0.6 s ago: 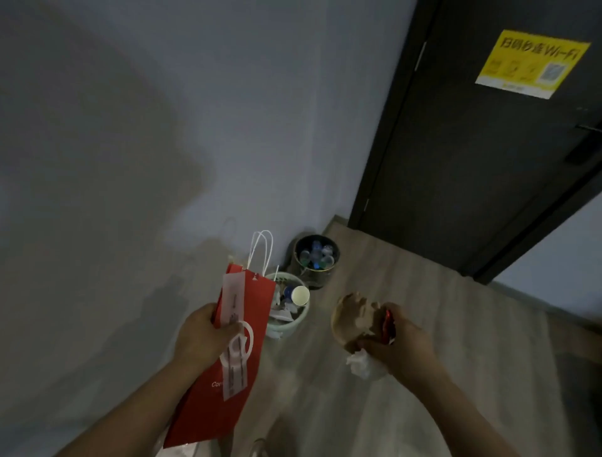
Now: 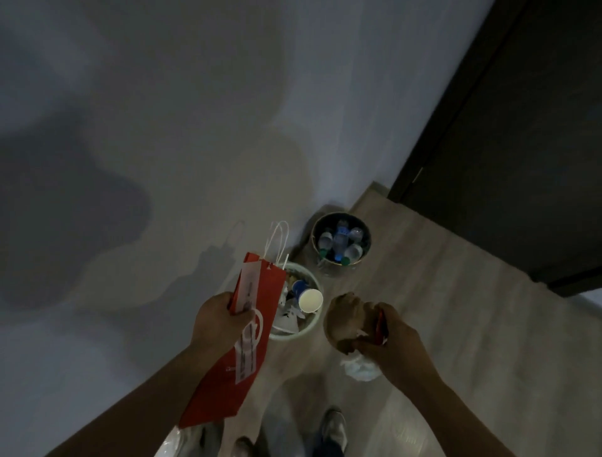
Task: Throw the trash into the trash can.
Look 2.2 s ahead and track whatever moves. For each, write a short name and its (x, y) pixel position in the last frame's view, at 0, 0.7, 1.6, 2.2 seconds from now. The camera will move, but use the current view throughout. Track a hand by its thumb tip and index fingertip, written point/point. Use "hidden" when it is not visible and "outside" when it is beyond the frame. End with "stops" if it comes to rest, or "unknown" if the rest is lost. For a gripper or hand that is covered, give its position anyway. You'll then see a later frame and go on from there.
red paper bag with white handles: (240, 337) (277, 308) (261, 309) (269, 308)
bunch of crumpled brown paper, red wrapper and white tissue: (355, 332) (327, 316) (280, 295) (283, 308)
left hand: (251, 312)/(249, 308) (285, 290)/(280, 283) (263, 311)/(247, 308) (263, 301)/(256, 296)
right hand: (354, 344)/(365, 314) (326, 322)/(332, 307) (287, 291)/(288, 286) (286, 312)/(286, 290)

